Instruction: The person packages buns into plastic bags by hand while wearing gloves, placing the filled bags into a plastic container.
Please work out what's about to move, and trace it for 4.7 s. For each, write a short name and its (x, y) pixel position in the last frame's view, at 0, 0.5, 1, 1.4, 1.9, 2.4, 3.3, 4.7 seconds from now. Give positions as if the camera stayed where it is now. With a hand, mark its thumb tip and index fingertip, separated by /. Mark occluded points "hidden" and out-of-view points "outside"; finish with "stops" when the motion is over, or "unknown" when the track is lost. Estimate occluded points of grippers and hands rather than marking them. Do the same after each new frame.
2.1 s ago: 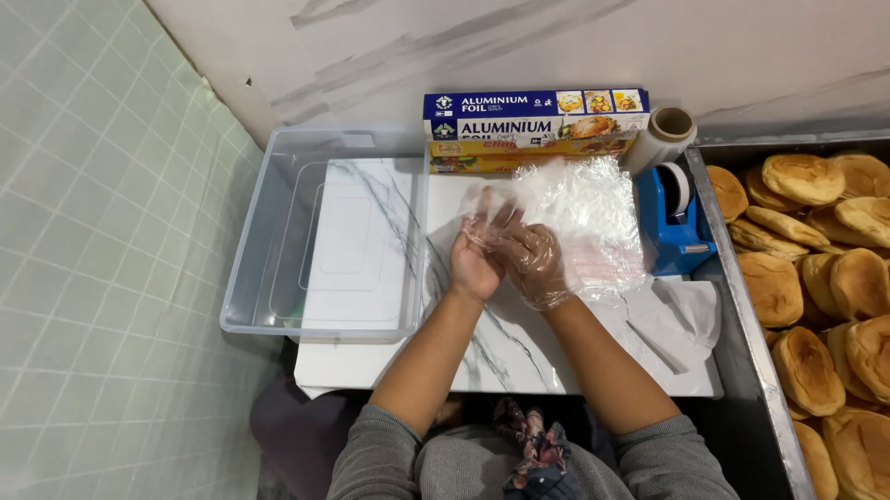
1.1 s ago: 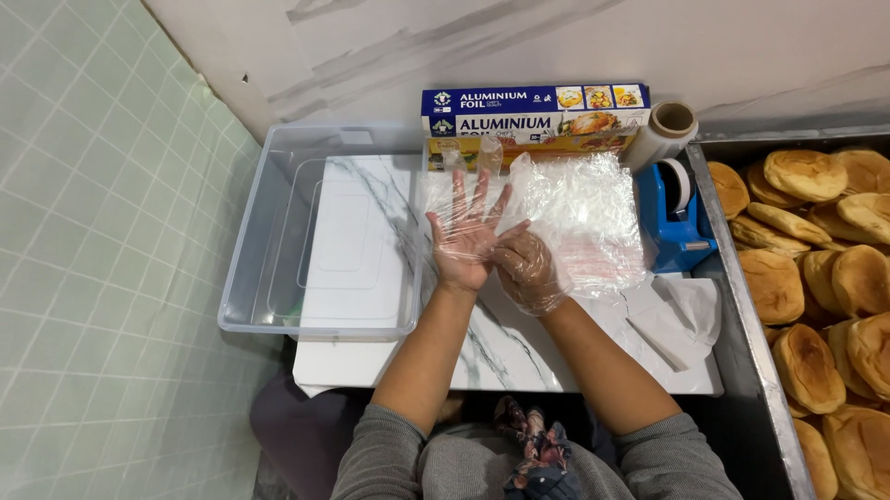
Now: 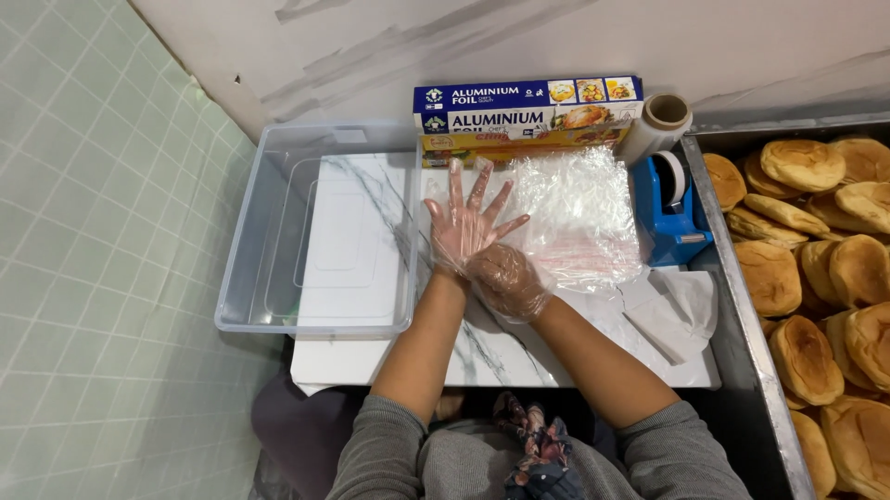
clear plastic bag: (573, 215) (573, 215) (573, 215) (564, 215) (569, 214) (564, 204) (557, 211) (552, 216)
left hand: (426, 195)/(459, 160) (430, 197)/(468, 170) (440, 183)/(462, 157) (507, 198)/(495, 180) (531, 219)/(529, 187) (490, 200)/(501, 174) (508, 196)/(506, 197) (507, 198)/(506, 203)
right hand: (467, 268)/(466, 270) (464, 287)/(465, 289) (538, 262)/(531, 253) (560, 238)/(558, 213) (586, 217)/(588, 200) (608, 193)/(606, 190) (593, 204)/(596, 195) (612, 200)/(572, 173)

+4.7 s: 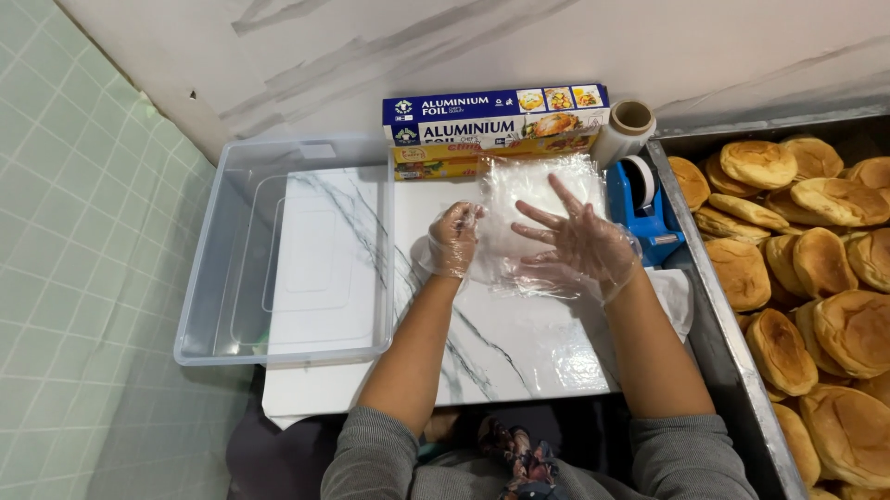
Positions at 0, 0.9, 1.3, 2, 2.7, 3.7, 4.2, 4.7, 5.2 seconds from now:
clear plastic bag: (528, 222) (508, 198) (524, 231) (516, 252) (521, 239) (508, 244) (514, 246) (499, 236) (495, 231)
left hand: (481, 207)/(481, 212) (483, 208)/(488, 203) (512, 237)/(502, 258) (458, 223)/(486, 185) (450, 209)/(477, 183) (452, 204)/(483, 199) (464, 214)/(489, 185) (431, 198)/(464, 189) (428, 200)/(463, 183)
right hand: (587, 204)/(545, 179) (528, 240)/(511, 209) (523, 234)/(516, 189) (476, 241)/(476, 204) (490, 248)/(483, 209) (482, 254)/(471, 219) (489, 252)/(478, 211) (480, 250)/(474, 211) (490, 246)/(492, 200)

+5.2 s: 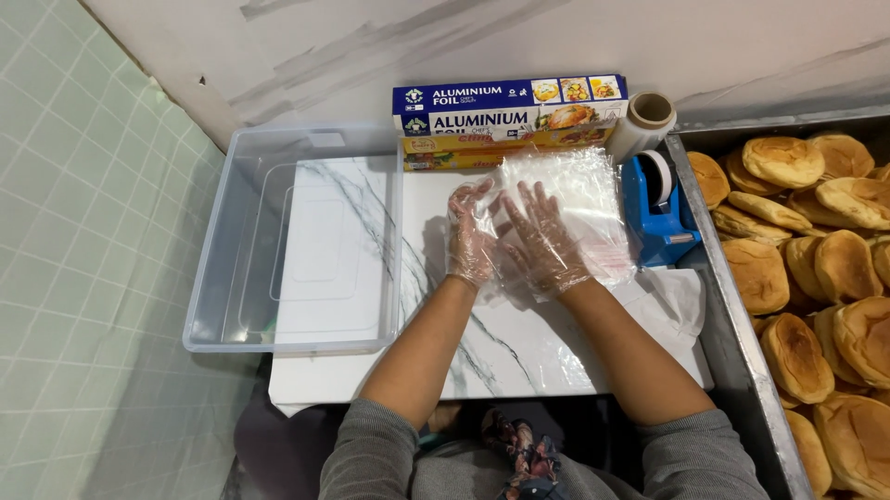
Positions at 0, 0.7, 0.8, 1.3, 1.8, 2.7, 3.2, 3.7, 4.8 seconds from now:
round golden bun: (769, 212) (769, 212) (769, 212) (778, 202) (798, 174) (770, 111) (597, 159) (561, 174) (547, 207)
clear plastic bag: (508, 229) (481, 209) (481, 208) (483, 209) (477, 211) (470, 211) (472, 204) stops
left hand: (439, 195)/(475, 179) (417, 201)/(444, 185) (420, 202)/(446, 186) (424, 201)/(451, 185) (417, 204)/(443, 187) (407, 207)/(435, 188) (407, 207)/(430, 190) (408, 213)/(428, 196) (410, 203)/(425, 186)
right hand: (502, 244)/(506, 197) (795, 75)/(785, 63) outside/(889, 44) (760, 217)/(777, 190) (829, 179)/(836, 159) (779, 122)/(801, 92) (606, 175)/(617, 143) (578, 188)/(653, 128) (556, 199)/(570, 175)

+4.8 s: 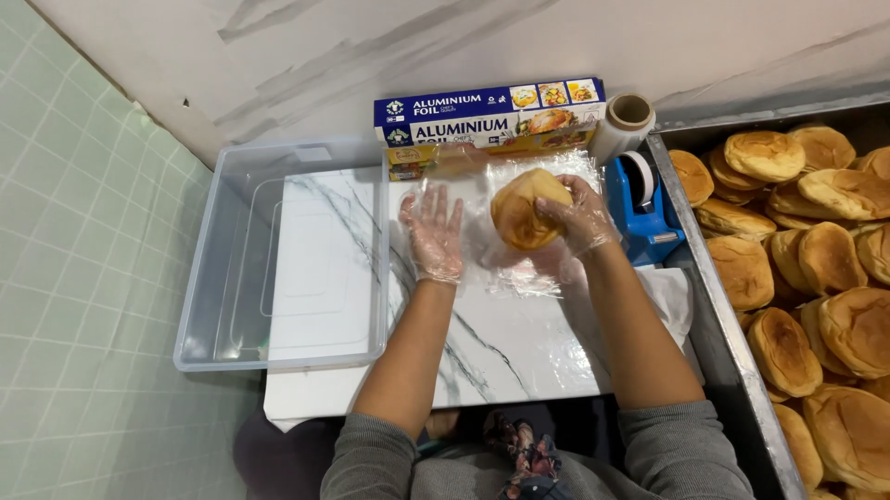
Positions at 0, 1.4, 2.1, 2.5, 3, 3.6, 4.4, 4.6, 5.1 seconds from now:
round golden bun: (530, 210) (499, 202) (505, 212) (505, 214) (490, 211) (505, 232) (507, 241) (504, 236) (476, 200)
clear plastic bag: (452, 206) (501, 196) (507, 212) (507, 214) (498, 207) (505, 229) (509, 238) (505, 233) (480, 179)
left hand: (395, 211)/(410, 194) (479, 222)/(464, 186) (515, 230)/(497, 226) (506, 225)/(498, 216) (477, 207)/(467, 191) (487, 215)/(485, 203) (485, 207)/(495, 203) (492, 216)/(479, 221) (445, 196)/(447, 188)
right hand: (539, 202)/(553, 177) (521, 212)/(528, 188) (533, 210)/(538, 188) (536, 208)/(538, 185) (547, 209)/(559, 157) (522, 231)/(517, 196) (537, 198)/(525, 198) (543, 211)/(538, 187) (523, 213)/(519, 182)

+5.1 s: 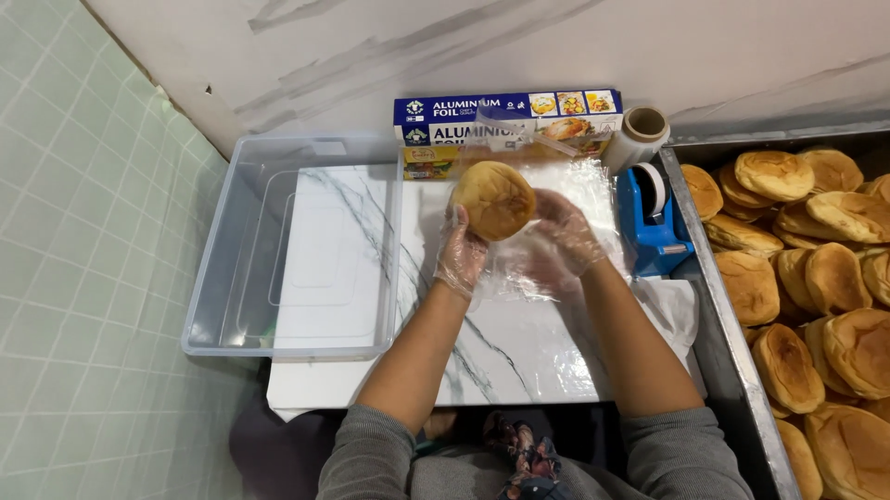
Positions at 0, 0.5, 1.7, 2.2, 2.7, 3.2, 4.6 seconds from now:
round golden bun: (494, 201) (537, 205) (469, 204) (350, 152) (366, 148) stops
clear plastic bag: (499, 181) (544, 188) (477, 185) (349, 139) (362, 134) stops
left hand: (464, 195)/(464, 188) (468, 201)/(468, 206) (459, 210)/(440, 190) (338, 149)/(330, 141) (353, 134)/(339, 134) (302, 130)/(304, 141) (298, 120)/(328, 146)
right hand: (539, 216)/(535, 187) (552, 212)/(560, 186) (594, 182)/(583, 184) (593, 182)/(587, 185) (587, 184)/(581, 187) (583, 183)/(580, 185) (594, 188)/(597, 188)

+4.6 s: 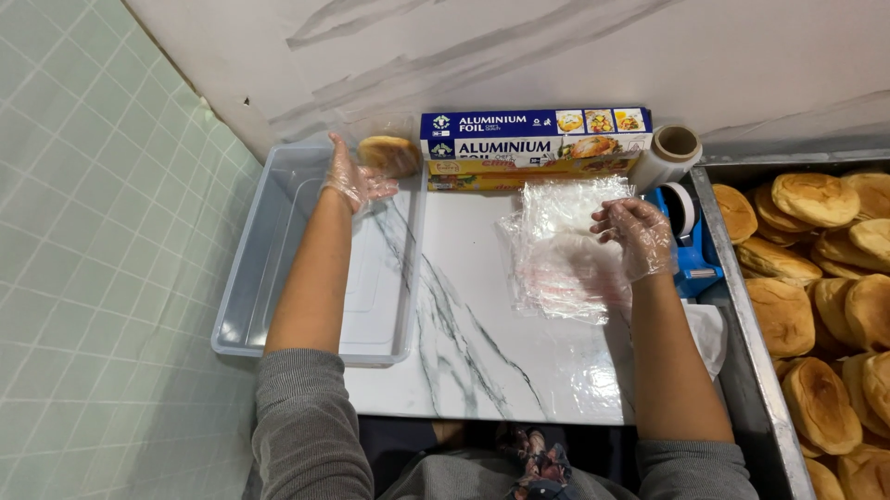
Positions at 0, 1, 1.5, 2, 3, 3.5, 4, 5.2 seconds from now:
clear plastic bag: (567, 250) (567, 250) (569, 247) (565, 252) (541, 239) (539, 225) (543, 227) (553, 225)
left hand: (326, 130)/(354, 154) (517, 223)/(503, 202) (539, 250)/(537, 229) (537, 252)/(535, 230) (516, 232)/(510, 215) (506, 228)/(486, 197) (514, 233)/(511, 236) (513, 227)/(504, 231)
right hand: (614, 205)/(617, 205) (654, 199)/(655, 192) (575, 253)/(567, 233) (556, 279)/(558, 259) (548, 244)/(540, 243) (577, 236)/(580, 188) (570, 226)/(574, 214) (597, 200)/(587, 215)

